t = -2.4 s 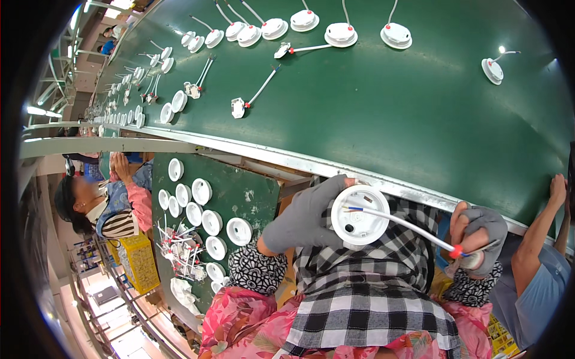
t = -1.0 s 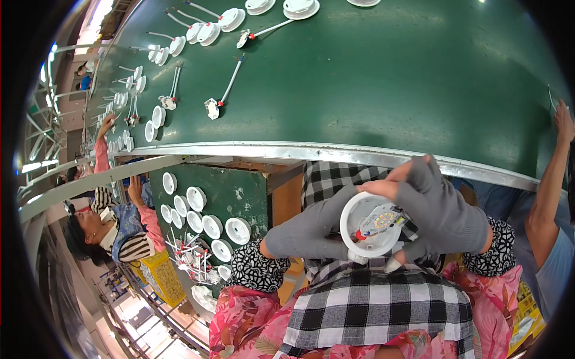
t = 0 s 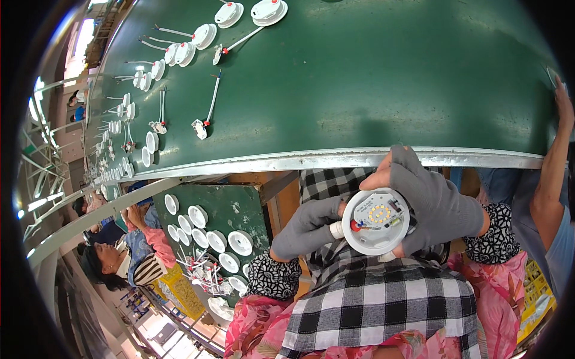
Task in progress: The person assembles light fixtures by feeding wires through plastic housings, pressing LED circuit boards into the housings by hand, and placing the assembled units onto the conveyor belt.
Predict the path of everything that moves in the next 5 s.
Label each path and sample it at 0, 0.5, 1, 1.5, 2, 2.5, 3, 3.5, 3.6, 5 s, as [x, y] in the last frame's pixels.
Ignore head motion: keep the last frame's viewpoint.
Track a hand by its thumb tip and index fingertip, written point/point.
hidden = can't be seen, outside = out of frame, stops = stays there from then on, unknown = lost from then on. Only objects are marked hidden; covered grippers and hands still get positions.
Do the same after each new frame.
white round plastic housing: [376, 222] [378, 223] [372, 228] [383, 213] [399, 243] [400, 259] [380, 233] [371, 235] [371, 240] [372, 234]
LED board with white cable: [377, 215] [379, 222] [373, 230] hidden hidden hidden [386, 231] [374, 234] stops
left hand: [345, 230]/[357, 215] [349, 232]/[361, 217] [343, 242]/[362, 221] [372, 223]/[380, 206] [364, 249]/[357, 263] [365, 252]/[358, 275] [374, 249]/[364, 199] [387, 270]/[376, 206] [379, 279]/[377, 211] [383, 268]/[380, 205]
right hand: [391, 256]/[367, 185] [393, 260]/[366, 188] [405, 269]/[364, 191] [392, 253]/[365, 193] [393, 274]/[388, 232] [389, 281]/[391, 252] [365, 255]/[380, 209] [387, 256]/[381, 203] [399, 256]/[389, 218] [404, 246]/[383, 240]

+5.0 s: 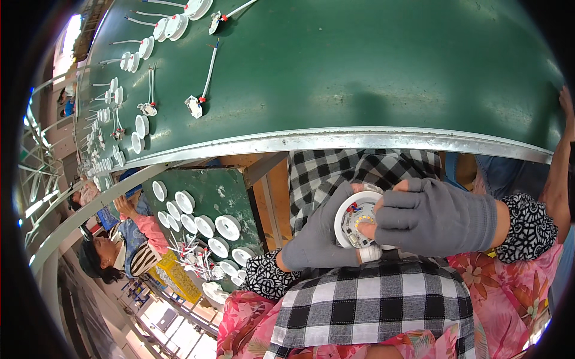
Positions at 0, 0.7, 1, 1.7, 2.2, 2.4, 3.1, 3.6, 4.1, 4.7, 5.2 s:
white round plastic housing: [363, 221] [365, 227] [363, 224] [366, 227] [370, 229] [372, 230] [372, 226] [370, 220] [359, 203] [362, 205] [364, 213]
LED board with white cable: [362, 224] [362, 226] [362, 225] [363, 229] [367, 231] [368, 232] [368, 226] [368, 221] [356, 205] [358, 205] [361, 213]
left hand: [374, 258]/[372, 189] [376, 253]/[375, 195] [371, 255]/[377, 194] [374, 261]/[380, 198] [376, 265]/[382, 201] [376, 269]/[383, 204] [376, 268]/[382, 201] [376, 260]/[384, 196] [380, 244]/[360, 177] [383, 241]/[358, 174] [378, 254]/[361, 186]
right hand: [397, 235]/[375, 228] [397, 235]/[374, 230] [377, 229]/[382, 209] [374, 227]/[372, 222] [370, 230]/[369, 225] [370, 229]/[368, 227] [374, 222]/[368, 222] [372, 218]/[368, 220] [365, 211]/[355, 193] [367, 202]/[356, 190] [367, 212]/[363, 200]

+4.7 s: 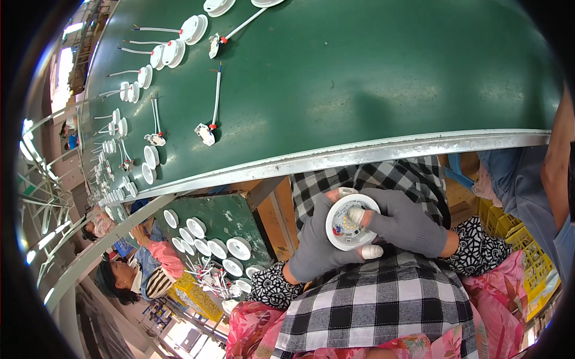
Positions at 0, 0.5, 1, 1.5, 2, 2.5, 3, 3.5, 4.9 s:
white round plastic housing: [352, 223] [356, 229] [412, 157] outside stops
LED board with white cable: [215, 46] [215, 46] [215, 46] [215, 46] [285, 85] [339, 137] [391, 187] [429, 271] [333, 168]
assembled white light fixture: [267, 2] [267, 2] [267, 2] [267, 2] [274, 11] [246, 81] outside outside outside
white round plastic housing: [151, 156] [151, 156] [151, 156] [151, 156] [151, 156] [151, 156] [151, 156] [151, 156] [145, 183]
left hand: [377, 253]/[348, 192] [376, 265]/[353, 202] [370, 218]/[311, 155] [252, 73]/[223, 56] [298, 78]/[281, 72] [330, 131]/[299, 100] outside [360, 180]/[376, 187] [181, 163]/[157, 143]
right hand: [359, 218]/[349, 206] [358, 228]/[356, 215] [412, 155]/[396, 139] outside [320, 57]/[312, 51] [356, 93]/[356, 111] [389, 107]/[396, 150] [385, 197]/[421, 216] [339, 145]/[349, 158]

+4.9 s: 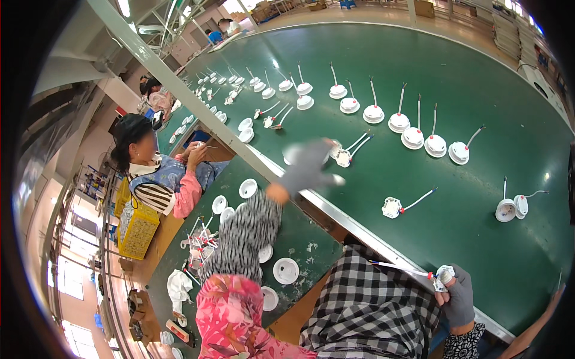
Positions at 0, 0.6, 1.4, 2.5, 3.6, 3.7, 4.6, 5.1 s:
LED board with white cable: [444, 276] [466, 267] [415, 343] [433, 332] [396, 329] stops
white round plastic housing: [293, 154] [394, 268] [409, 308] [380, 307] [388, 326] stops
left hand: [342, 185]/[343, 156] [377, 289]/[409, 232] [397, 333]/[412, 283] [365, 320]/[392, 285] [366, 345]/[394, 307] [365, 350]/[391, 312] [368, 336]/[383, 325] [372, 333]/[380, 322]
right hand: [446, 270]/[438, 280] [466, 268]/[459, 259] [406, 337]/[412, 332] [423, 342]/[433, 337] [387, 346]/[392, 303] [385, 348]/[387, 305] [387, 348]/[399, 309] [389, 348]/[399, 303]

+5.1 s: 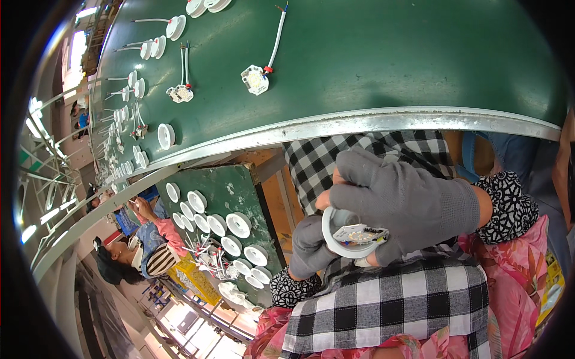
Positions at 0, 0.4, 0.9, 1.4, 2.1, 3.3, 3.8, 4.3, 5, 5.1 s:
LED board with white cable: [360, 235] hidden hidden hidden [368, 243] [371, 248] [362, 243] [362, 243] [365, 235] [357, 230]
white round plastic housing: [353, 230] [355, 231] [377, 260] [364, 249] [357, 248] [365, 252] [352, 247] [355, 246] [362, 235] [353, 231]
left hand: [346, 240]/[347, 219] [350, 240]/[353, 227] [327, 256]/[330, 277] [340, 242]/[329, 246] [377, 278]/[361, 207] [373, 252]/[375, 227] [356, 241]/[364, 216] [376, 270]/[366, 215] [383, 259]/[366, 208] [381, 257]/[357, 205]
right hand: [374, 255]/[324, 201] [380, 249]/[337, 196] [395, 283]/[380, 246] [381, 271]/[377, 231] [387, 250]/[368, 232] [390, 254]/[338, 220] [375, 247]/[373, 227] [369, 244]/[372, 239] [365, 232]/[362, 227] [365, 232]/[360, 225]

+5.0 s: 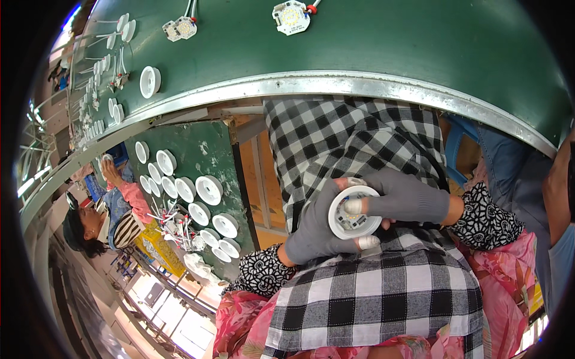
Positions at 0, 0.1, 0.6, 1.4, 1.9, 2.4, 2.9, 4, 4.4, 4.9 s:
white round plastic housing: [355, 213] [346, 207] [350, 214] outside hidden hidden hidden hidden hidden hidden
LED board with white cable: [291, 17] [291, 17] [291, 17] [291, 17] [331, 31] [378, 97] [427, 167] [389, 130] [405, 89] [421, 54]
white round plastic housing: [150, 82] [150, 82] [150, 82] [150, 82] [150, 82] [150, 82] [150, 82] [150, 82] [150, 82] [197, 58]
left hand: [371, 241]/[356, 183] [370, 240]/[347, 177] [367, 244]/[333, 185] [288, 81]/[236, 50] outside [339, 8]/[347, 10] [294, 122]/[315, 128] [332, 148]/[347, 146] [219, 99]/[203, 80] [215, 70]/[184, 46]
right hand: [354, 209]/[349, 204] [355, 209]/[346, 200] [352, 212]/[341, 197] [436, 2]/outside outside [360, 61]/[363, 98] [383, 178]/[406, 185] [371, 116]/[363, 129] [384, 85]/[383, 95] [412, 47]/[394, 43]

